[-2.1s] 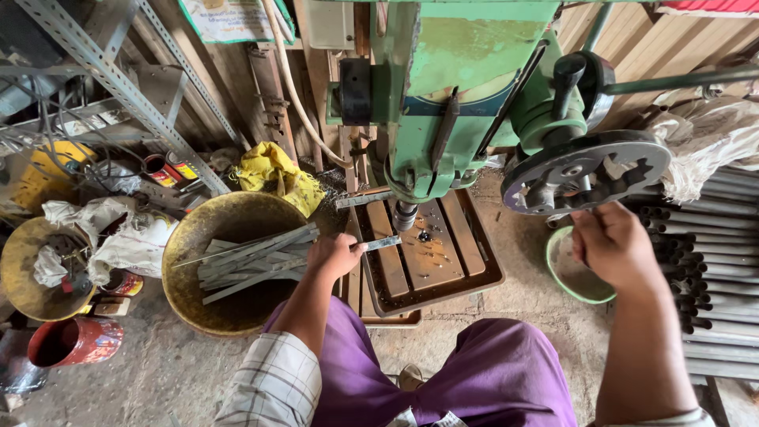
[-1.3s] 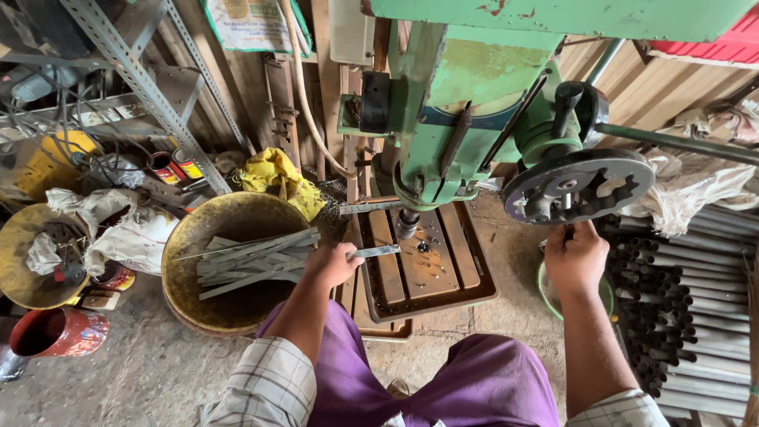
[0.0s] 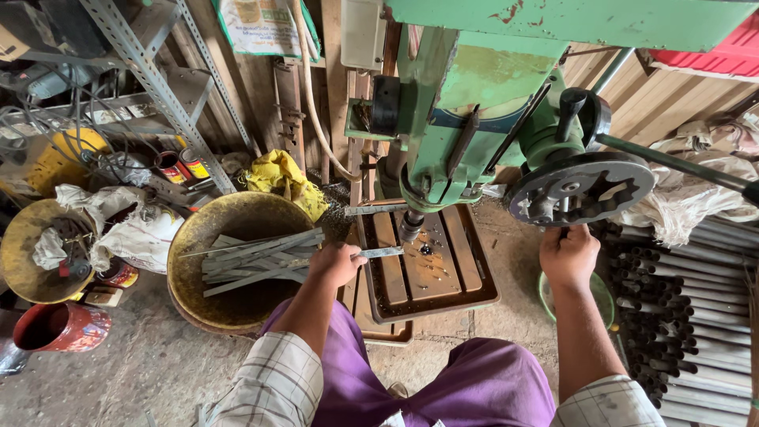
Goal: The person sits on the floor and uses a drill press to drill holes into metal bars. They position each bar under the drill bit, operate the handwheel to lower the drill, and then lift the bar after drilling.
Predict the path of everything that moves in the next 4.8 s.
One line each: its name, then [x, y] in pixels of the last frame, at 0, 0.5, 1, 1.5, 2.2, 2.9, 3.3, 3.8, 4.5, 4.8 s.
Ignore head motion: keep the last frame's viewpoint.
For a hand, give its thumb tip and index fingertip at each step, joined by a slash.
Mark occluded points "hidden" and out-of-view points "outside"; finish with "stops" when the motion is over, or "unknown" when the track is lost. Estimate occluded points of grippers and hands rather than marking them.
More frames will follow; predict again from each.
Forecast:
flat grey metal bar: [363, 254] [361, 256] [344, 273] [357, 284] [350, 254] [354, 256] stops
drill press spoked feed handwheel: [592, 129] [592, 132] [586, 114] [591, 117] [592, 119] [588, 117] [593, 124] stops
left hand: [364, 256]/[361, 259] [365, 261]/[359, 260] [345, 275]/[347, 277] [350, 258]/[361, 282] [351, 259]/[346, 258] stops
right hand: [556, 220]/[559, 225] [546, 217]/[551, 200] [574, 227]/[573, 225] [576, 227]/[576, 224] [568, 226]/[571, 229] [567, 229]/[571, 237] [561, 228]/[565, 234] [563, 231]/[570, 232] [558, 225]/[563, 230] [557, 224]/[561, 227]

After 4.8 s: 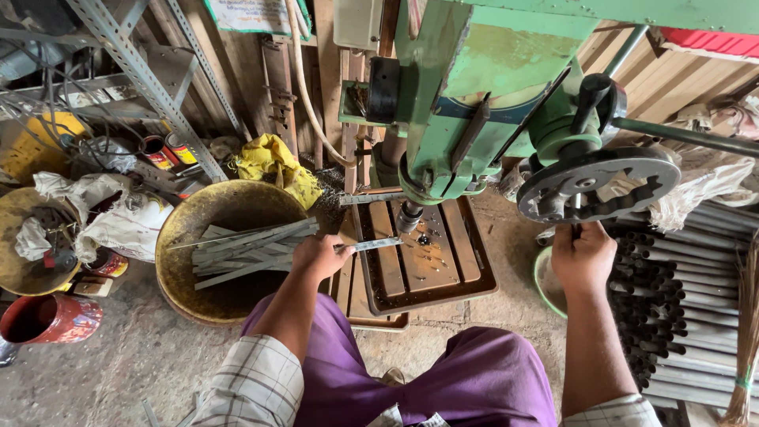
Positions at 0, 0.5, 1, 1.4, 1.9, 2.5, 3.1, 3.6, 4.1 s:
drill press spoked feed handwheel: [606, 115] [599, 115] [597, 118] [594, 118] [589, 119] [595, 110] hidden hidden [600, 107]
left hand: [353, 250]/[343, 247] [359, 255]/[355, 250] [359, 253]/[357, 250] [360, 252]/[358, 248] [362, 250]/[358, 245] [348, 265]/[345, 264] [234, 294]/[227, 293] [260, 258]/[261, 255] [360, 250]/[355, 251]
right hand: [563, 217]/[567, 220] [562, 215]/[563, 216] [558, 213]/[560, 217] [558, 212]/[561, 216] [542, 201]/[548, 188] [582, 239]/[583, 238] [575, 236]/[581, 243] [577, 243]/[584, 251] [563, 237]/[573, 235]

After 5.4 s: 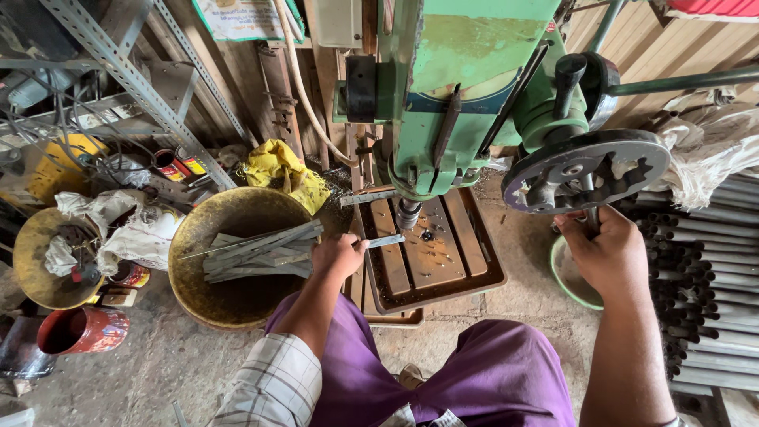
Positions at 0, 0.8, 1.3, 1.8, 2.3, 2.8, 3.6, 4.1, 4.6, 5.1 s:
flat grey metal bar: [365, 244] [364, 247] [350, 250] [354, 250] [354, 250] [355, 249] [359, 271] [319, 241] [319, 245] [376, 280]
left hand: [366, 242]/[358, 244] [365, 247]/[356, 249] [359, 254]/[357, 249] [363, 254]/[358, 251] [363, 254]/[358, 251] [363, 253]/[357, 253] [358, 279]/[362, 274] [318, 244]/[328, 242] [300, 255]/[309, 251] [377, 282]/[365, 282]
right hand: [559, 222]/[570, 220] [563, 206]/[567, 212] [563, 206]/[567, 205] [562, 205]/[566, 202] [561, 203]/[565, 200] [562, 203]/[564, 208] [577, 230]/[591, 234] [571, 222]/[585, 225] [589, 230]/[605, 232] [594, 228]/[604, 227]

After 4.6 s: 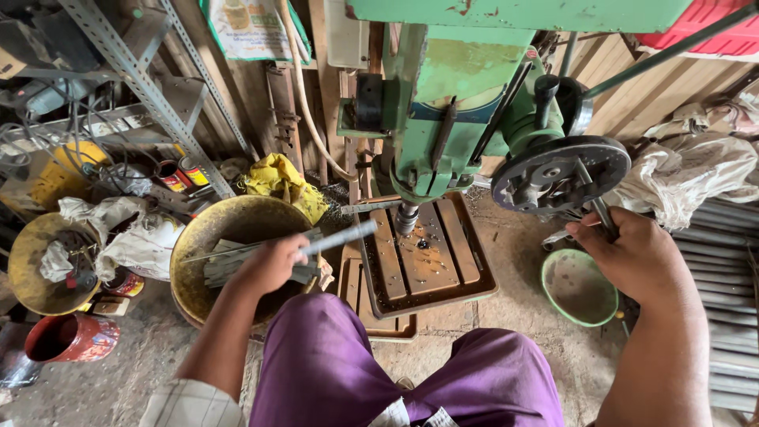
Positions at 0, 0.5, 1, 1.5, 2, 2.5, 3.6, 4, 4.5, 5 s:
flat grey metal bar: [318, 246] [372, 282] [327, 221] [355, 266] [331, 235] [351, 251] stops
left hand: [300, 254]/[308, 251] [373, 283]/[361, 284] [332, 215]/[319, 226] [361, 265]/[336, 268] [339, 230]/[314, 230] [359, 249]/[333, 253] [359, 249]/[333, 254] [359, 251]/[334, 252] [358, 249]/[333, 256] [358, 255]/[349, 250]
right hand: [572, 230]/[587, 232] [576, 227]/[585, 227] [577, 228]/[591, 228] [578, 228]/[590, 228] [577, 227]/[590, 227] [559, 226]/[574, 228] [542, 220]/[557, 228] [541, 220]/[557, 224] [541, 212]/[552, 220] [546, 208]/[548, 208]

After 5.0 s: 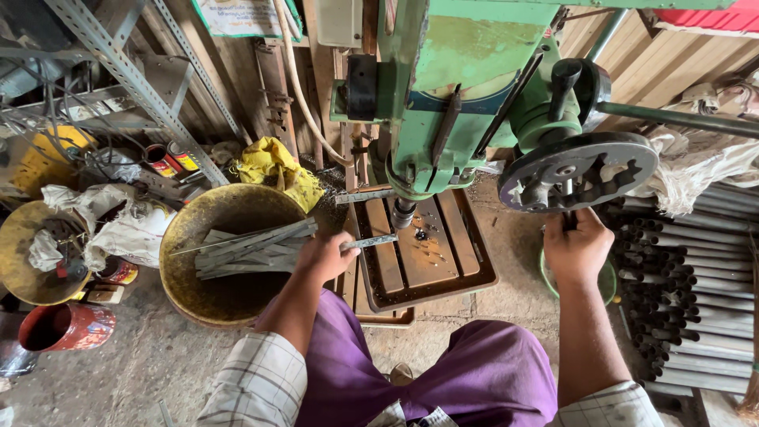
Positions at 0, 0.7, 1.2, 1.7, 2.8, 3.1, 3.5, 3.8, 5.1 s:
flat grey metal bar: [349, 246] [352, 244] [353, 244] [354, 246] [288, 272] hidden hidden hidden hidden
flat grey metal bar: hidden hidden hidden hidden hidden hidden hidden [229, 247] [324, 256]
left hand: [357, 252]/[348, 246] [356, 249]/[353, 245] [357, 249]/[353, 246] [357, 251]/[353, 244] [308, 269]/[304, 265] [225, 334]/[227, 323] [257, 295]/[248, 247] [261, 270]/[264, 238] [345, 247]/[347, 249]
right hand: [557, 207]/[559, 206] [558, 203]/[562, 207] [556, 201]/[559, 204] [561, 199]/[560, 210] [580, 230]/[581, 237] [594, 233]/[601, 242] [581, 239]/[597, 253] [582, 241]/[598, 251] [561, 230]/[575, 230]

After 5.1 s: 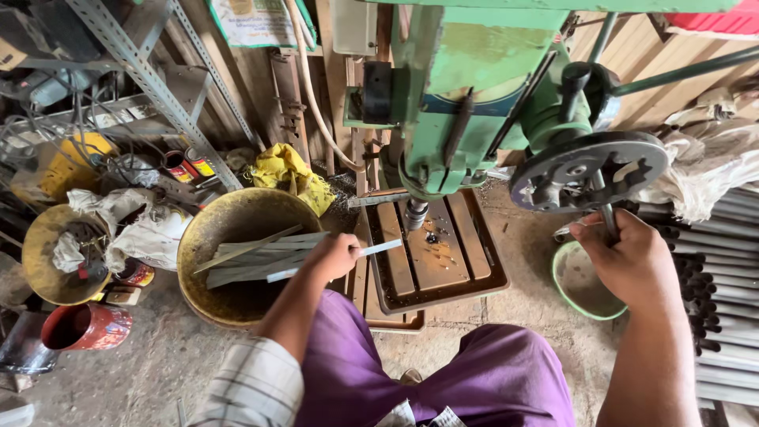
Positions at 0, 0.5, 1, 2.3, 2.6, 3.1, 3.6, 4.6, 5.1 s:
flat grey metal bar: [337, 260] [349, 248] [353, 249] [353, 249] [354, 250] [353, 249] [351, 249] [336, 257] [347, 241]
left hand: [358, 251]/[359, 253] [374, 242]/[365, 245] [377, 244]/[368, 247] [374, 245]/[364, 247] [370, 246]/[364, 246] [370, 246]/[363, 247] [371, 246]/[362, 247] [346, 258]/[349, 258] [340, 229]/[351, 227]
right hand: [575, 230]/[589, 230] [573, 228]/[587, 225] [575, 229]/[589, 227] [566, 206]/[568, 212] [567, 206]/[568, 209] [567, 206]/[566, 212] [564, 207]/[564, 217] [593, 230]/[605, 227] [592, 230]/[602, 226]

